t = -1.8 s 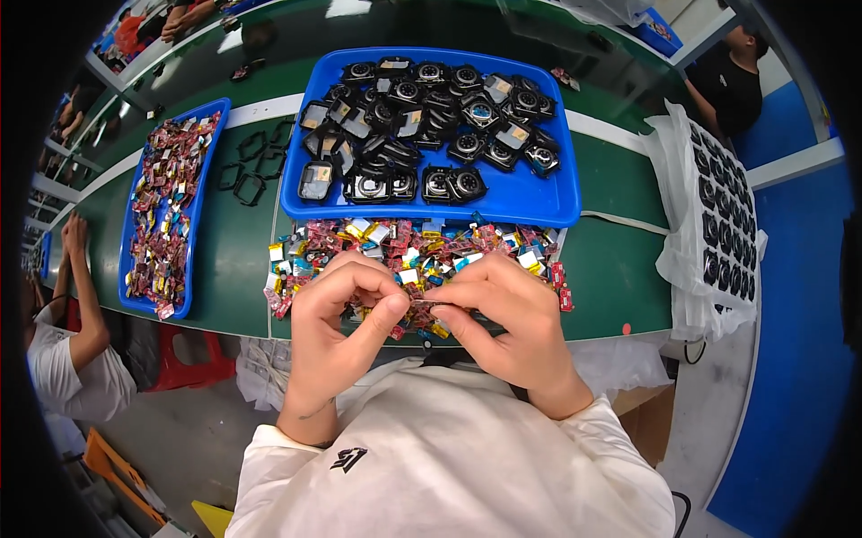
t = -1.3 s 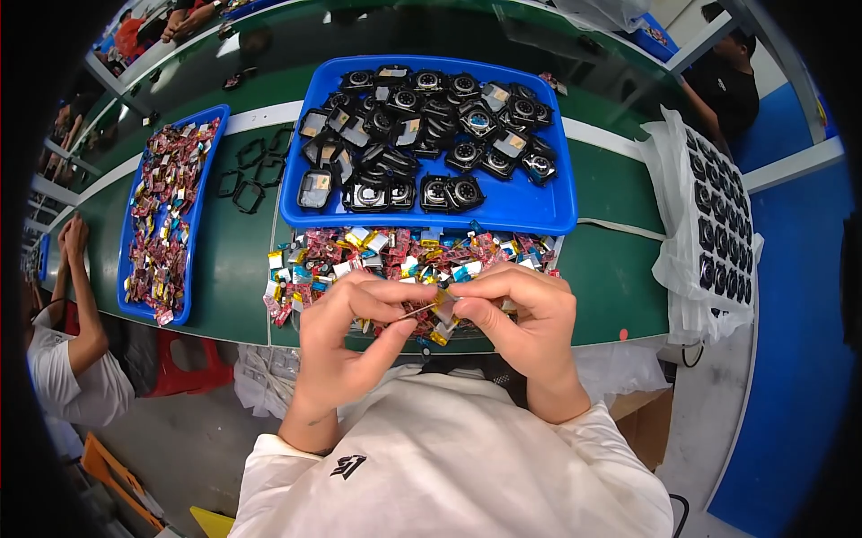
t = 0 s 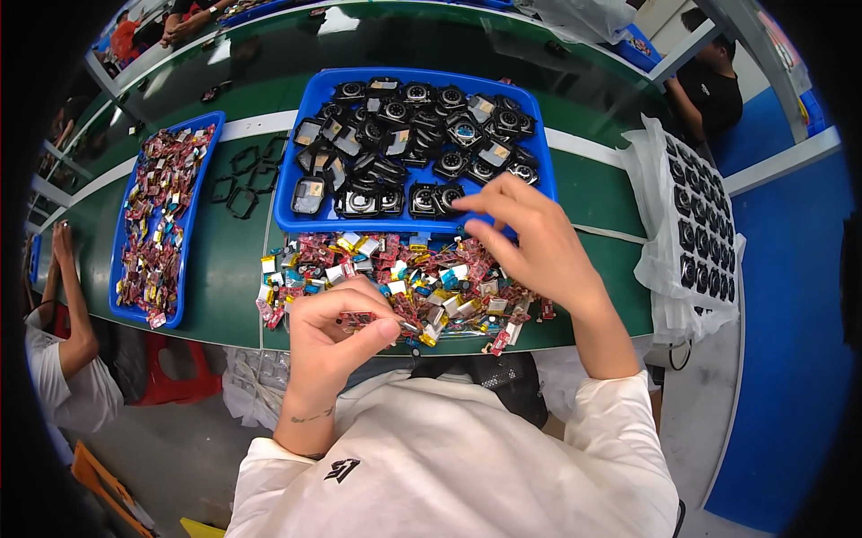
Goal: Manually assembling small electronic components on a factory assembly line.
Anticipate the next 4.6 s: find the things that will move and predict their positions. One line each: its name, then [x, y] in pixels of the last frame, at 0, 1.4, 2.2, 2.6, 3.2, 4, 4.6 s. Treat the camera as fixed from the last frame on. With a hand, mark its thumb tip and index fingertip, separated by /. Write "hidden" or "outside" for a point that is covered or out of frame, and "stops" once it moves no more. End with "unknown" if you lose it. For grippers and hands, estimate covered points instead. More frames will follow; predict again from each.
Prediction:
red circuit board with battery: [366, 321] [386, 300] [432, 309] [441, 309] [581, 99] [565, 99] [544, 100]
black watch case: [451, 199] [431, 297] [453, 300] [457, 307] [587, 96] [569, 97] [544, 99]
red circuit board with battery: hidden hidden hidden hidden hidden [425, 248] [432, 291]
left hand: [396, 328]/[391, 323] [415, 297]/[407, 293] [416, 324]/[412, 309] [428, 315]/[407, 311] [404, 318]/[382, 327] [418, 259]/[418, 247] [425, 304]/[422, 295]
right hand: [476, 230]/[463, 208] [433, 313]/[421, 273] [444, 295]/[450, 275] [445, 313]/[457, 290] [584, 88]/[586, 93] [571, 114]/[563, 111] [450, 285]/[458, 274]

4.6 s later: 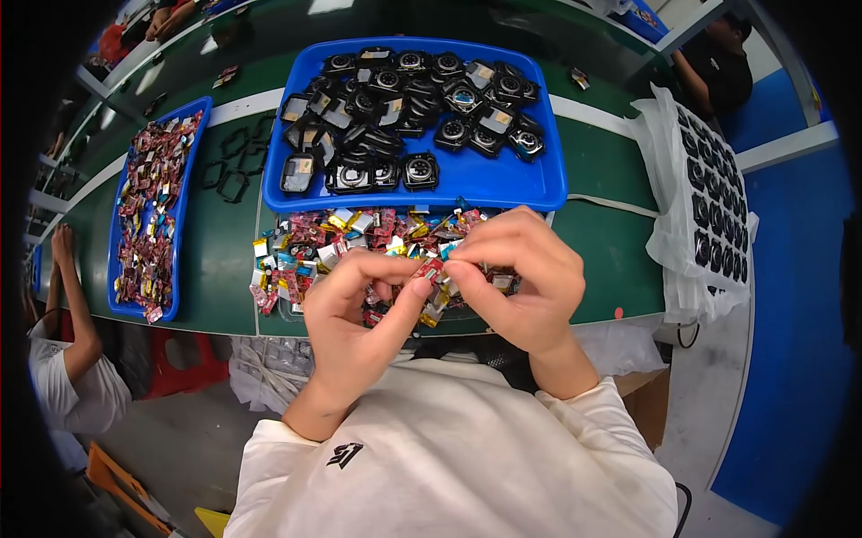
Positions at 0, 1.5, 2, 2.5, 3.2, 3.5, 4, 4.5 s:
red circuit board with battery: [430, 270] [441, 321] [398, 341] [352, 306] [415, 253] [405, 255] [446, 251] [444, 264]
black watch case: [496, 120] [496, 120] [504, 113] [502, 188] [455, 245] [451, 249] [468, 244] [465, 251]
left hand: [423, 284]/[419, 274] [428, 326]/[422, 322] [416, 334]/[410, 329] [416, 303]/[413, 296] [428, 246]/[426, 237] [427, 247]/[426, 239] [420, 263]/[418, 246] [427, 275]/[428, 264]
right hand: [449, 263]/[456, 252] [454, 313]/[457, 317] [495, 121]/[506, 102] [501, 174]/[500, 152] [452, 255]/[446, 211] [450, 251]/[446, 218] [467, 241]/[473, 214] [460, 257]/[477, 242]

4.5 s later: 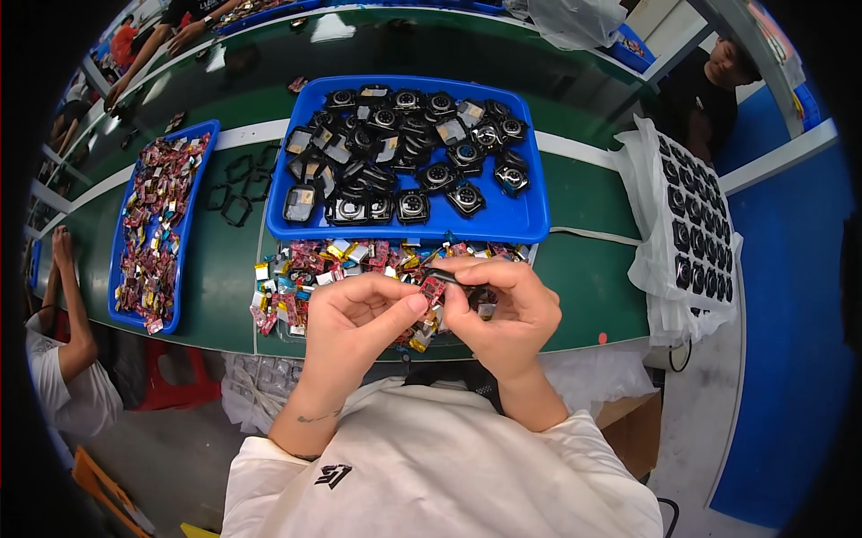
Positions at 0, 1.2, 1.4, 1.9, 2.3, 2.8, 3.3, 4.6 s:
red circuit board with battery: [432, 289] [566, 115] [574, 111] [564, 109] [543, 104] stops
black watch case: [451, 280] [568, 111] [577, 110] [566, 107] [543, 102] stops
red circuit board with battery: hidden hidden hidden hidden [262, 274] [329, 286] [368, 268] [394, 279]
left hand: [418, 302]/[419, 292] [310, 317]/[294, 315] [238, 293]/[235, 299] [265, 263]/[263, 250] [271, 273]/[266, 265] [323, 280]/[318, 271] [368, 297]/[346, 228] [382, 289]/[377, 274]
right hand: [448, 286]/[464, 273] [567, 102]/[567, 103] [582, 106]/[585, 110] [564, 105]/[554, 107] [487, 263]/[485, 261] [366, 271]/[357, 244] [391, 258]/[394, 249] [413, 278]/[407, 262]

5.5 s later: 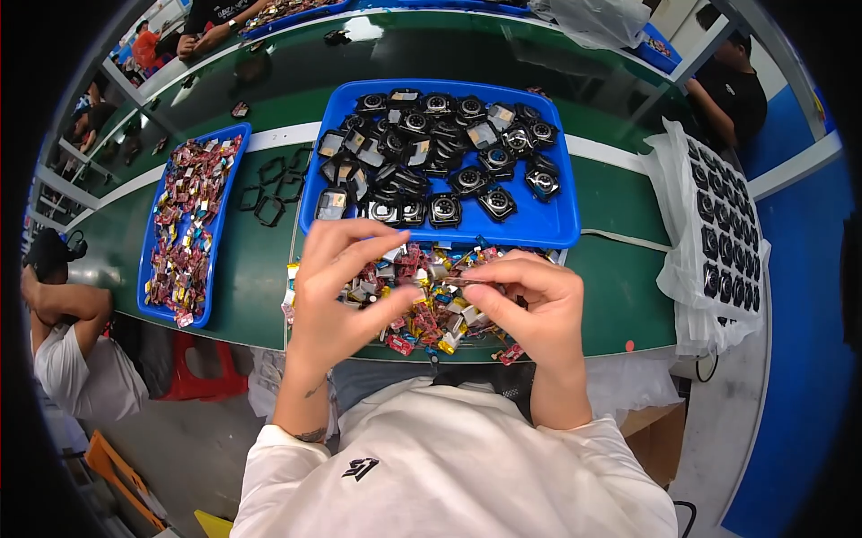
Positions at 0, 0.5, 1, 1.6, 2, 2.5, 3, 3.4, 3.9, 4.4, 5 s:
red circuit board with battery: [458, 281] [443, 304] [433, 322] [403, 321] [394, 320] [393, 332] [401, 315] [418, 288] [418, 284] [432, 293] [450, 292]
black watch case: [496, 203] [496, 203] [496, 203] [496, 203] [496, 203] [500, 192] [517, 240] [461, 284] [462, 286] [459, 278] [472, 287]
left hand: [407, 276]/[398, 243] [423, 312]/[413, 304] [454, 335]/[440, 292] [439, 327]/[439, 321] [429, 326]/[431, 321] [426, 340]/[423, 332] [441, 321]/[438, 312] [446, 294]/[445, 280] [445, 288]/[445, 275] [452, 289]/[447, 270] [441, 308]/[440, 301]
right hand: [469, 295]/[469, 277] [471, 296]/[462, 280] [469, 305]/[471, 287] [475, 313]/[486, 282] [483, 285]/[482, 264] [499, 207]/[505, 173] [507, 252]/[511, 204] [456, 303]/[440, 256] [454, 303]/[440, 257] [471, 281]/[456, 247] [474, 289]/[459, 260]

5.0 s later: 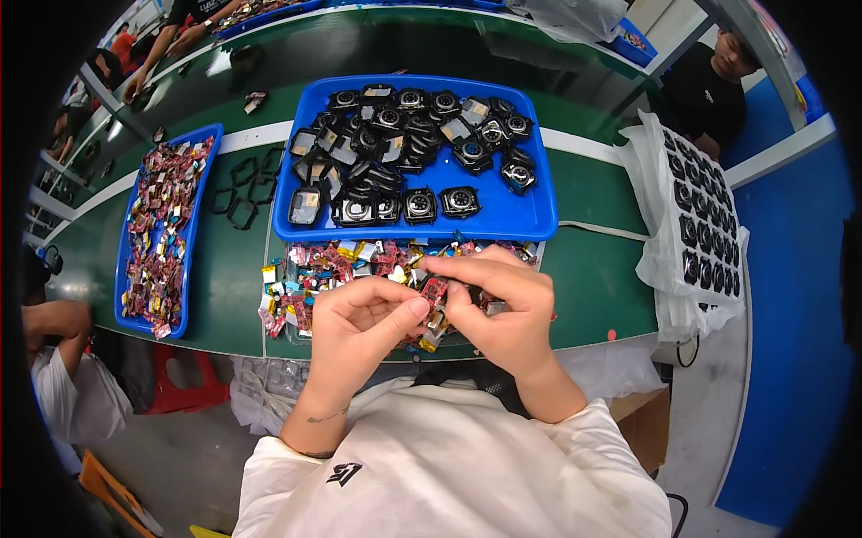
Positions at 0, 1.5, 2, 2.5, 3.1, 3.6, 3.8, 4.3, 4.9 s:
red circuit board with battery: [434, 289] [551, 103] [551, 103] [551, 103] hidden hidden hidden hidden hidden
black watch case: [455, 284] [551, 100] [551, 100] [551, 100] hidden hidden hidden hidden hidden
red circuit board with battery: hidden [335, 262] [324, 260] [402, 325] [419, 330] [409, 322] [409, 321] [415, 325] [410, 334]
left hand: [424, 306]/[422, 299] [350, 247]/[347, 242] [335, 242]/[334, 242] [380, 285]/[382, 284] [399, 330]/[394, 324] [383, 327]/[383, 314] [402, 336]/[393, 303] [412, 330]/[396, 327] [425, 343]/[412, 321]
right hand: [457, 285]/[441, 256] [587, 106]/[584, 103] [438, 301]/[435, 261] [414, 320]/[401, 301] [423, 337]/[421, 316] [423, 332]/[424, 320] [424, 327]/[424, 316] [432, 351]/[417, 298] [440, 314]/[441, 298]

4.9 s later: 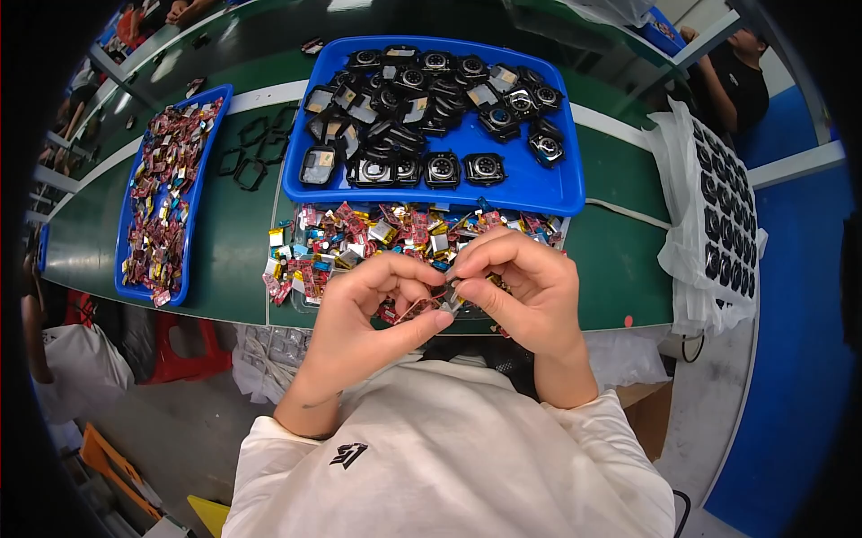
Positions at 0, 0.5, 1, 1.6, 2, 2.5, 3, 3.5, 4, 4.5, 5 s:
red circuit board with battery: [424, 305] [385, 297] [380, 287] [394, 279] [395, 275] [424, 267] [442, 278] [460, 292] [515, 195] [584, 148] [592, 145]
black watch case: [483, 168] [484, 169] [518, 164] [451, 265] [453, 270] [464, 264] [464, 263] [478, 289] [521, 185] [594, 143] [604, 142]
left hand: [440, 316]/[427, 291] [418, 290]/[415, 288] [413, 291]/[411, 289] [432, 277]/[434, 271] [431, 272]/[428, 275] [432, 275]/[427, 266] [430, 294]/[431, 283] [447, 299]/[415, 297] [321, 274]/[301, 290] [236, 253]/[239, 273] [241, 252]/[241, 273]
right hand: [458, 285]/[460, 267] [494, 187]/[494, 158] [520, 161]/[504, 137] [459, 271]/[454, 230] [458, 271]/[456, 235] [473, 254]/[482, 233] [467, 266]/[471, 250] [469, 294]/[490, 278] [526, 184]/[518, 166] [593, 136]/[593, 130] [604, 136]/[604, 126]

